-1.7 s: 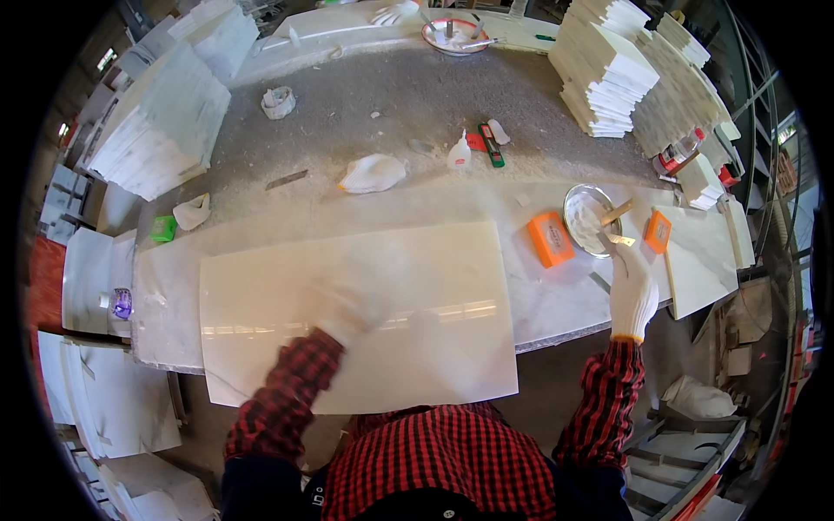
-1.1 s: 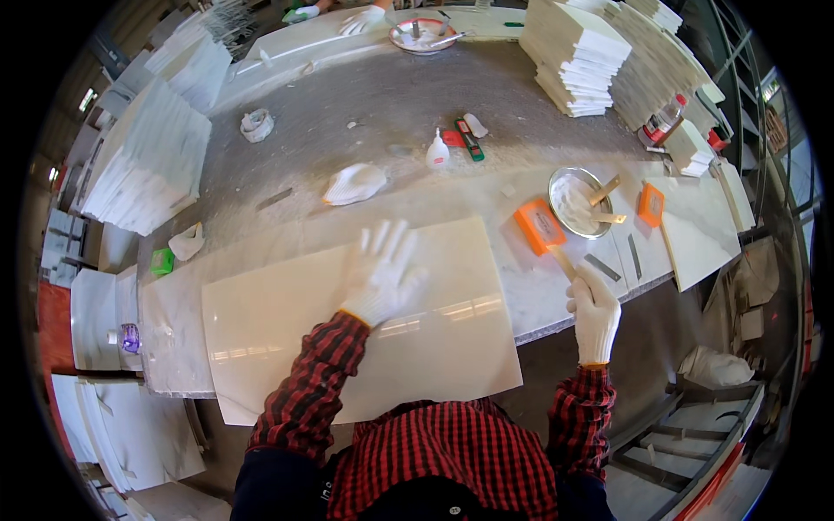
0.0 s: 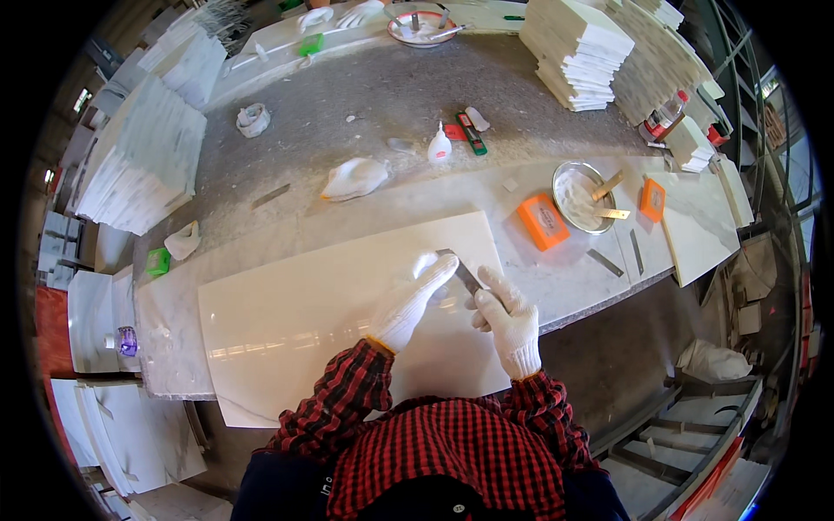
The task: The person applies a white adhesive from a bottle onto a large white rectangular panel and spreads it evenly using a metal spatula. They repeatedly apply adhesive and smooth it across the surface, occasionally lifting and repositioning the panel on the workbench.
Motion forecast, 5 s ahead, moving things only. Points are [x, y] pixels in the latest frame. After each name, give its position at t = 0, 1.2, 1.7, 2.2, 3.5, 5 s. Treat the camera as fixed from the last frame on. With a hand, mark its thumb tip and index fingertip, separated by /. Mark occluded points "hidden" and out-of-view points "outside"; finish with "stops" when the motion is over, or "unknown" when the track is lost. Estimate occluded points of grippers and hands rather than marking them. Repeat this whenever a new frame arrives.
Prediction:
flat metal scraper blade: [464, 274] [485, 265] [478, 265] [475, 275] [447, 244] [539, 350]
left hand: [440, 267]/[442, 262] [375, 235]/[371, 207] [371, 236]/[368, 210] [370, 237]/[367, 211] [372, 235]/[367, 212] [375, 260]/[379, 243]
right hand: [482, 294]/[481, 273] [488, 283]/[486, 255] [485, 287]/[485, 254] [491, 294]/[480, 264] [458, 261]/[448, 235] [543, 363]/[542, 337]

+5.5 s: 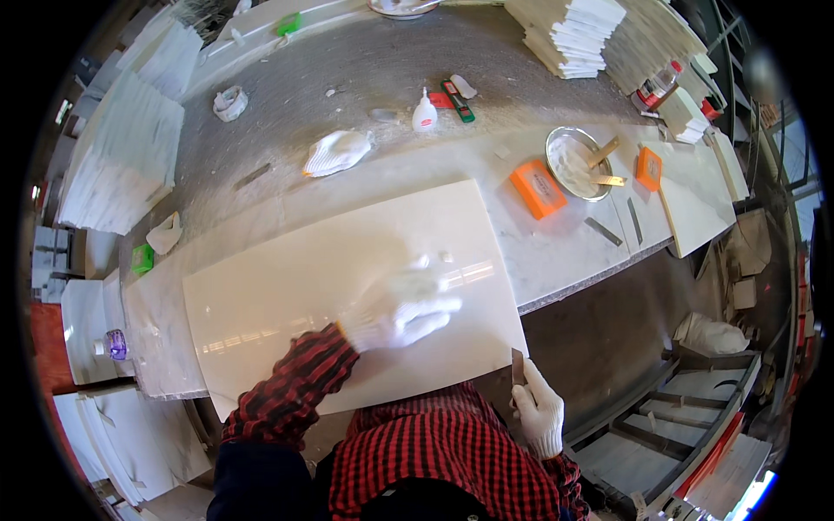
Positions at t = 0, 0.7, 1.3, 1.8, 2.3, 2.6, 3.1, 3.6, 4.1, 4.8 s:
flat metal scraper blade: [517, 367] [521, 368] [516, 349] [522, 297] [535, 306] [529, 302] [503, 217] [575, 238] [490, 261] [479, 249]
left hand: [438, 313]/[453, 289] [441, 329]/[456, 310] [389, 308]/[397, 282] [433, 234]/[414, 188] [392, 176]/[422, 171] [454, 193]/[461, 190] [321, 213]/[333, 182] [459, 198]/[455, 169] [422, 187]/[436, 178] [460, 202]/[488, 207]
right hand: [521, 390]/[525, 360] [524, 392]/[529, 362] [519, 374]/[522, 341] [534, 320]/[526, 292] [543, 329]/[541, 302] [538, 325]/[534, 300] [485, 247]/[481, 244] [563, 258]/[552, 254] [515, 271]/[508, 272] [501, 250]/[496, 252]

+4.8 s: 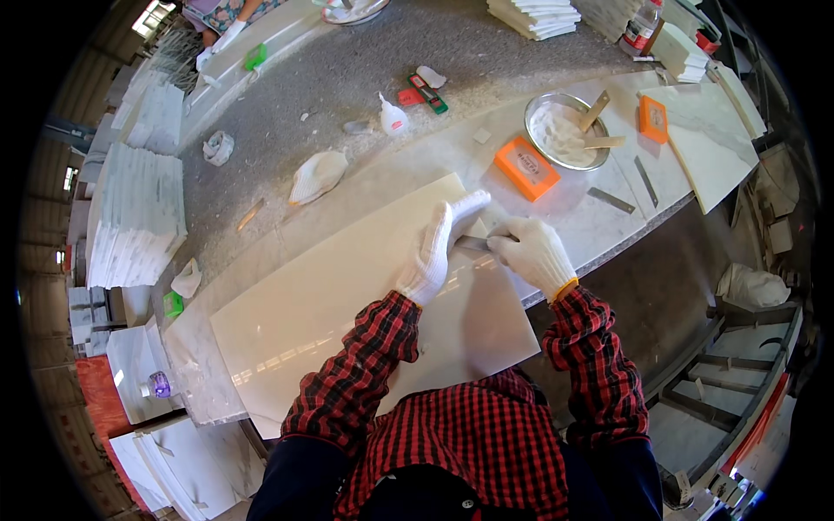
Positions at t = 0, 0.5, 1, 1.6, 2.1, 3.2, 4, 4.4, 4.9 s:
flat metal scraper blade: [474, 244] [566, 158] [517, 227] [470, 229] hidden [333, 395] [334, 315] [332, 298] [346, 347]
left hand: [437, 203]/[476, 198] [430, 278]/[404, 215] [440, 217]/[424, 165] [424, 237]/[423, 199] [518, 279]/[509, 234] [243, 374]/[231, 362] [319, 359]/[343, 325] [320, 367]/[330, 334] [361, 352]/[371, 328]
right hand: [497, 241]/[495, 242] [581, 162]/[576, 172] [547, 232]/[541, 233] [496, 225]/[493, 227] [617, 142]/[618, 140] [369, 384]/[369, 380] [361, 329]/[351, 337] [356, 314]/[352, 320] [362, 369]/[361, 362]

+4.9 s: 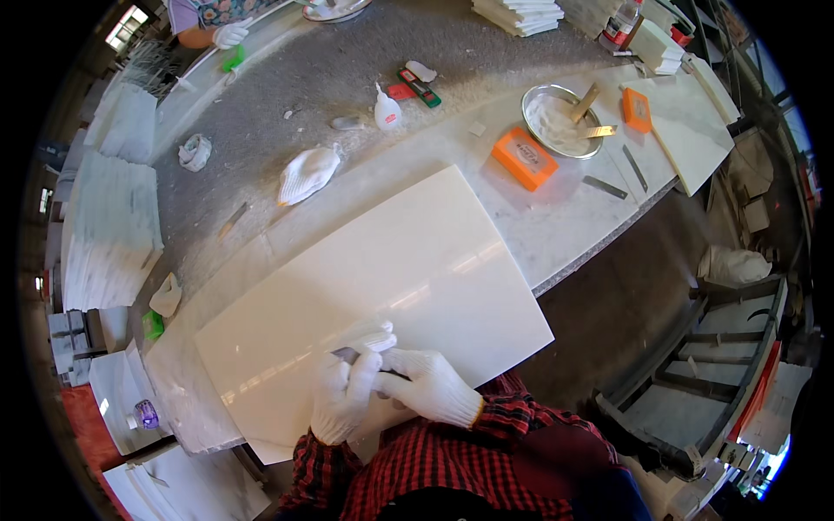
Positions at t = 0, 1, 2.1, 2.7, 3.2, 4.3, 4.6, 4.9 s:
flat metal scraper blade: [352, 357] [524, 276] [423, 217] [400, 291] [448, 273] [483, 231] [513, 225] [528, 228]
flat metal scraper blade: [598, 132] [598, 132] [598, 132] [598, 132] [598, 132] [598, 132] [581, 134] [565, 191]
left hand: [372, 361]/[380, 334] [348, 212]/[329, 168] [343, 202]/[341, 171] [335, 198]/[335, 175] [408, 273]/[413, 251] [489, 262]/[496, 270] [516, 255]/[509, 262] [524, 260]/[521, 265]
right hand: [372, 379]/[369, 372] [536, 303]/[530, 287] [445, 250]/[439, 230] [420, 319]/[411, 295] [467, 305]/[451, 278] [609, 146]/[617, 130] [601, 137]/[602, 141] [601, 201]/[591, 207]

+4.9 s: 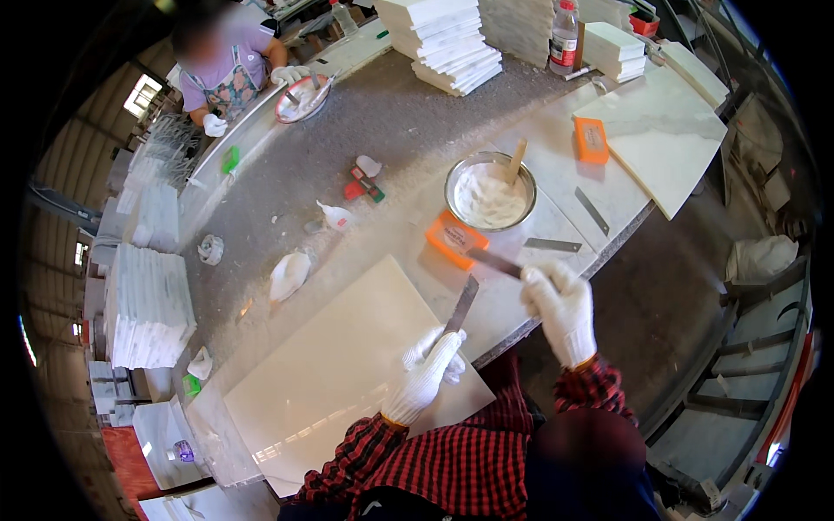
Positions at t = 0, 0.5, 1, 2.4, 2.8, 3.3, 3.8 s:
large white rectangular panel: [352, 378] [352, 378] [352, 378] [366, 401] [366, 397] [361, 387] [360, 392]
flat metal scraper blade: [463, 305] [473, 310] [479, 328] [518, 438] [519, 438] [515, 422] hidden
flat metal scraper blade: [495, 263] [457, 311] [521, 218] hidden hidden hidden hidden
left hand: [455, 337]/[462, 338] [454, 345]/[463, 344] [463, 362]/[475, 365] [386, 353]/[371, 320] [386, 354]/[372, 322] [372, 349]/[364, 314] [378, 347]/[367, 310]
right hand: [531, 268]/[526, 274] [487, 328]/[482, 324] [546, 237]/[550, 232] [507, 446]/[495, 454] [507, 446]/[497, 458] [502, 432]/[496, 430] [520, 427]/[514, 427]

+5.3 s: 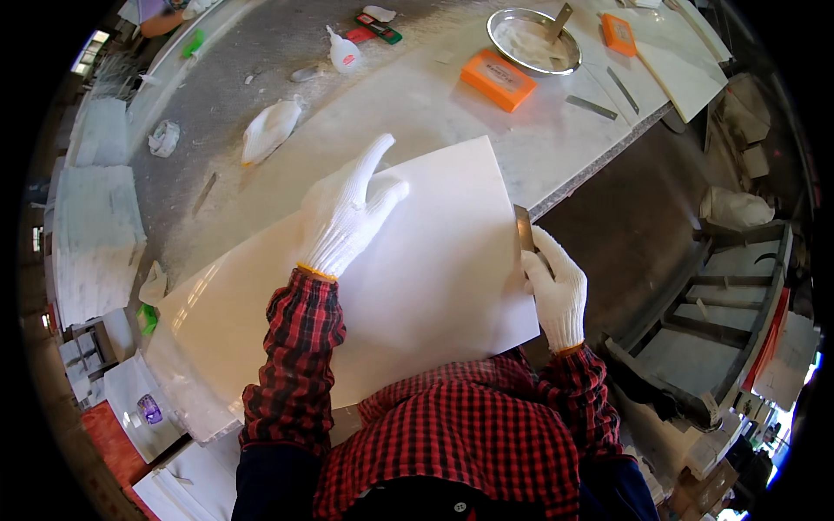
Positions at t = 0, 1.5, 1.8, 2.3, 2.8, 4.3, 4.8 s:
flat metal scraper blade: [524, 229] [565, 111] hidden hidden hidden [546, 97] [520, 188]
flat metal scraper blade: hidden hidden [544, 52] [538, 57] [540, 53] [578, 50] [578, 50]
left hand: [395, 184]/[385, 142] [394, 179]/[388, 156] [393, 179]/[388, 157] [384, 180]/[387, 156] [402, 190]/[388, 158] [394, 182]/[391, 163] [390, 180]/[392, 164]
right hand: [529, 257]/[530, 230] [587, 137]/[579, 117] [578, 57]/[563, 48] [569, 59]/[559, 58] [561, 56]/[553, 56] [576, 107]/[562, 103] [551, 187]/[539, 183]

